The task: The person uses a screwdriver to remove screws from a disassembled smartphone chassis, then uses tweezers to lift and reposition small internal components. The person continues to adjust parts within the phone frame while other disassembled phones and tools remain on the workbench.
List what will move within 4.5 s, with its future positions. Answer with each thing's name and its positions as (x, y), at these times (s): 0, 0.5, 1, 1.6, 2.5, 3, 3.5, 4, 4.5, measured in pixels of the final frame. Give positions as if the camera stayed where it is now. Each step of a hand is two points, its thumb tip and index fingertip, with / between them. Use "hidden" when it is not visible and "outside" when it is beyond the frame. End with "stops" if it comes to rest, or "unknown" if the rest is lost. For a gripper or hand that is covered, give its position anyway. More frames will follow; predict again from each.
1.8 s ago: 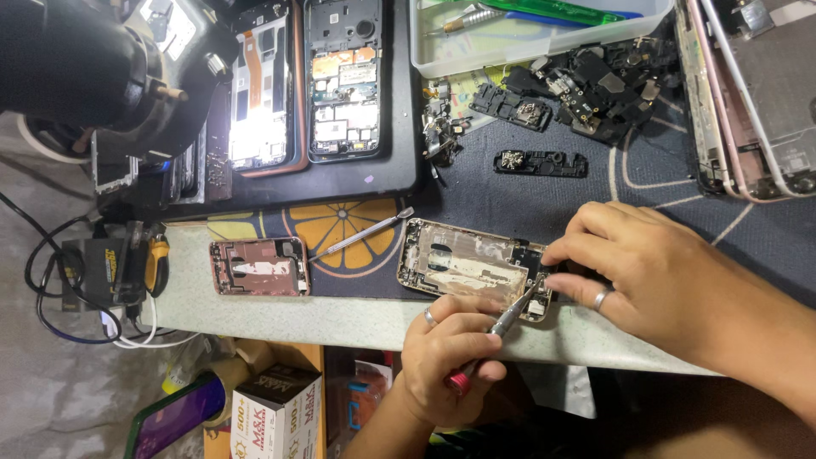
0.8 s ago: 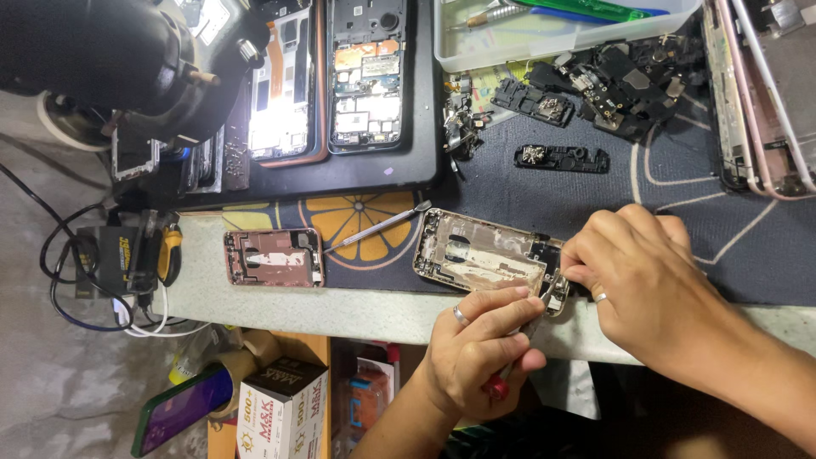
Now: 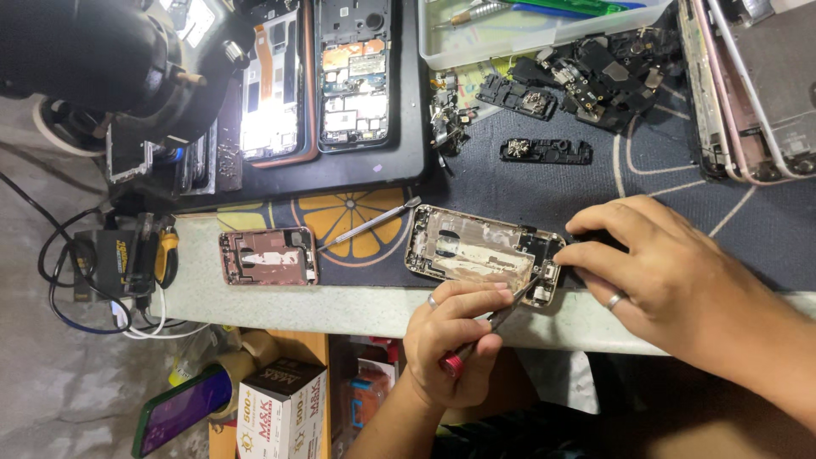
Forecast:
red-capped precision screwdriver: (495, 321) (495, 320) (487, 323) (491, 315) (495, 304) (492, 306) (491, 309) (482, 313) (477, 308)
left hand: (505, 336)/(482, 321) (503, 334)/(480, 319) (505, 348)/(467, 323) (505, 331)/(476, 314) (501, 329)/(473, 308) (502, 330)/(471, 310) (500, 334)/(469, 313) (483, 337)/(455, 319) (474, 322)/(422, 325)
right hand: (591, 289)/(568, 256) (579, 295)/(580, 259) (557, 299)/(558, 241) (553, 305)/(555, 224) (546, 305)/(561, 219) (541, 305)/(551, 219) (537, 311)/(552, 220) stops

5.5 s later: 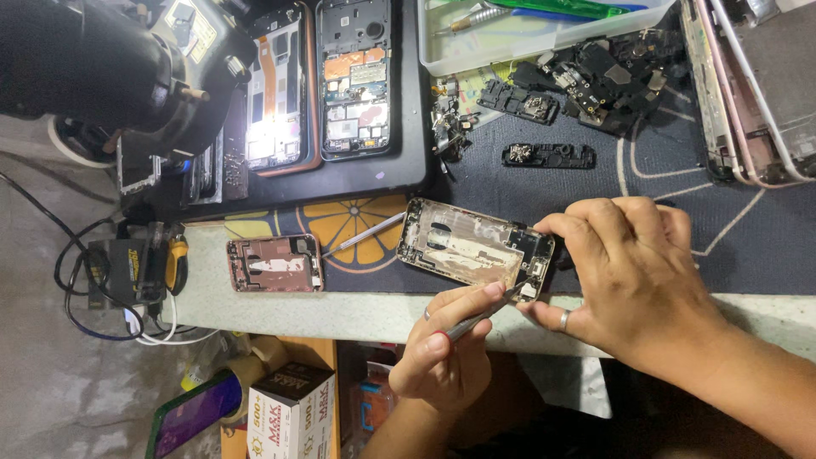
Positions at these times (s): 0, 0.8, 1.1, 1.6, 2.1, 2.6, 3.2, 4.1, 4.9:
red-capped precision screwdriver: (474, 320) (506, 295) (505, 295) (509, 298) (536, 292) (536, 294) (530, 290) (508, 297) (440, 283)
gold smartphone chassis: (474, 250) (482, 255) (481, 256) (482, 255) (483, 252) (486, 249) (485, 258) (480, 257) (456, 263)
left hand: (481, 319)/(437, 337) (528, 295)/(517, 293) (527, 293)/(518, 295) (531, 295)/(536, 296) (542, 312)/(562, 298) (566, 293)/(538, 266) (549, 311)/(555, 303) (526, 292)/(480, 296) (456, 289)/(379, 301)
right hand: (531, 313)/(545, 224) (515, 316)/(552, 223) (517, 317)/(549, 224) (518, 316)/(551, 224) (544, 302)/(549, 225) (540, 309)/(554, 226) (571, 302)/(544, 264) (572, 288)/(539, 256) (492, 160)/(493, 148)

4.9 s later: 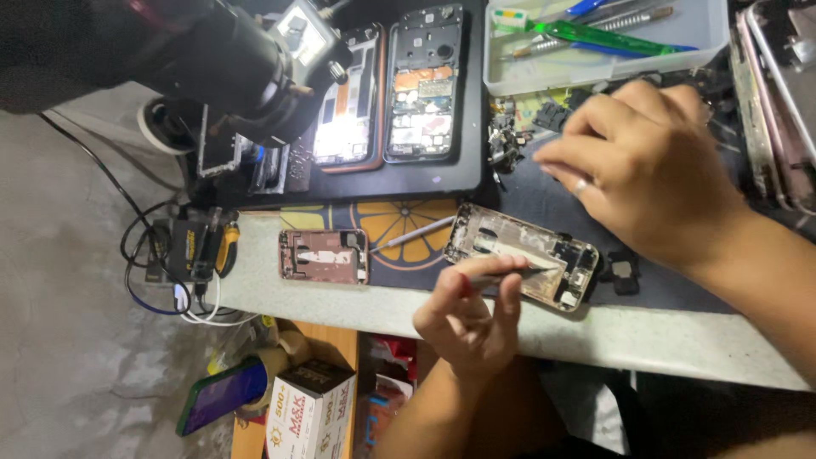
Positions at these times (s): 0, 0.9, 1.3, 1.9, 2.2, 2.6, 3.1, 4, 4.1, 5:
red-capped precision screwdriver: (505, 274) (503, 273) (504, 270) (503, 268) (504, 266) (504, 267) (507, 269) (526, 294) (530, 299) (581, 335)
left hand: (514, 285)/(455, 280) (515, 274)/(465, 261) (519, 274)/(471, 255) (519, 271)/(473, 252) (521, 270)/(474, 250) (521, 270)/(472, 249) (522, 272)/(474, 253) (544, 298)/(505, 284) (546, 303)/(506, 287) (606, 340)/(616, 342)
right hand: (556, 178)/(559, 167) (625, 299)/(579, 270) (612, 288)/(580, 282) (627, 288)/(580, 274) (609, 282)/(594, 269) (525, 160)/(521, 154) (549, 170)/(564, 153) (605, 290)/(575, 277) (604, 288)/(573, 278) (595, 289)/(571, 274)

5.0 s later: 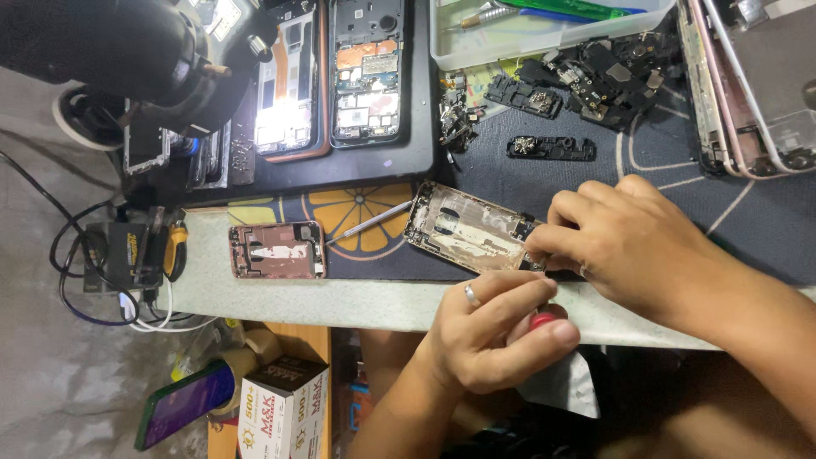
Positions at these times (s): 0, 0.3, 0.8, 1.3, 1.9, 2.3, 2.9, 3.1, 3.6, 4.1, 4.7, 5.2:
red-capped precision screwdriver: (541, 316) (549, 313) (563, 301) (559, 294) (536, 290) (512, 295) (501, 293) (502, 285) (417, 264) (428, 263) (437, 258) (450, 272)
small dark phone component: hidden hidden hidden hidden hidden hidden (536, 262) (537, 261) (494, 191) (453, 124) hidden hidden
left hand: (567, 317)/(575, 324) (585, 335)/(592, 323) (559, 320)/(592, 317) (565, 302)/(590, 299) (571, 292)/(561, 285) (536, 296)/(532, 295) (546, 289)/(510, 295) (535, 283)/(488, 292) (435, 265)/(352, 273) (456, 266)/(381, 268) (464, 258)/(394, 262) (468, 268)/(407, 271)
right hand: (556, 260)/(531, 246) (569, 261)/(536, 250) (570, 252)/(544, 240) (565, 253)/(539, 241) (557, 267)/(539, 250) (552, 262)/(540, 249) (547, 268)/(534, 247) (548, 272)/(538, 254) (513, 186)/(528, 167) (454, 116)/(464, 101) (529, 132)/(533, 123) (529, 307)/(522, 231)

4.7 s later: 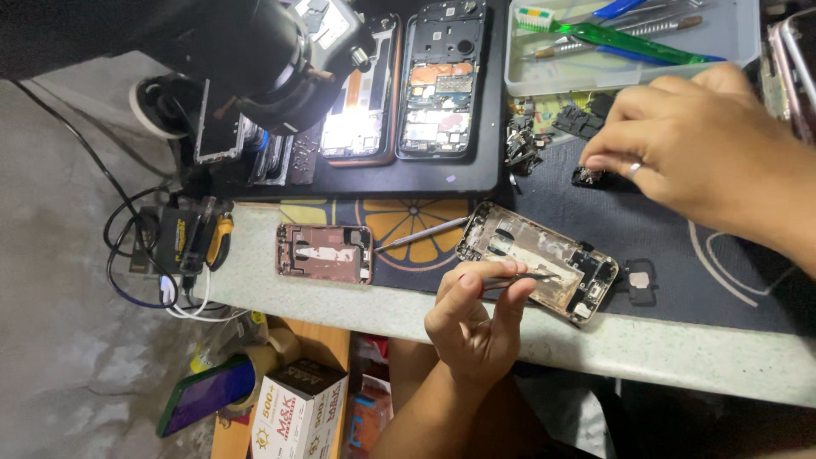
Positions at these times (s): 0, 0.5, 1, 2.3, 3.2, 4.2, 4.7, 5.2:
red-capped precision screwdriver: (507, 280) (519, 295) (531, 305) (547, 311) (558, 305) (606, 319) (601, 299) (606, 294)
left hand: (528, 284)/(471, 278) (532, 294)/(484, 288) (551, 307)/(516, 307) (584, 308)/(556, 314) (593, 309)/(577, 306) (607, 331)/(639, 331) (602, 320)/(627, 305) (635, 322)/(648, 297)
right hand: (596, 172)/(599, 164) (579, 341)/(579, 265) (587, 317)/(588, 265) (590, 321)/(594, 281) (585, 320)/(597, 279) (607, 323)/(595, 282) (597, 328)/(589, 280) (602, 325)/(589, 274)

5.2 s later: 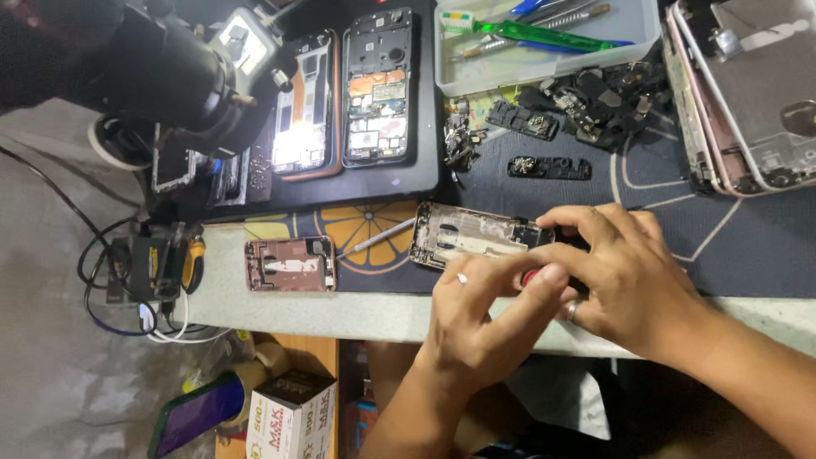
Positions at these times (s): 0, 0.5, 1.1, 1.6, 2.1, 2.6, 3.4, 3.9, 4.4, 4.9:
red-capped precision screwdriver: (530, 277) (524, 275) (484, 277) (460, 276) (442, 276) (445, 277) (494, 299) (508, 311) (524, 298) (521, 283)
left hand: (563, 300)/(560, 275) (533, 285)/(519, 266) (501, 278)/(452, 276) (479, 277)/(409, 271) (464, 279)/(384, 281) (466, 284)/(384, 287) (513, 297)/(483, 295) (517, 314)/(523, 317) (542, 310)/(553, 298) (541, 292)/(518, 266)
right hand: (555, 307)/(535, 259) (541, 303)/(536, 259) (539, 306)/(528, 269) (539, 283)/(536, 266) (530, 271)/(525, 247) (537, 179)/(535, 165) (538, 308)/(532, 268) (546, 311)/(535, 276) stops

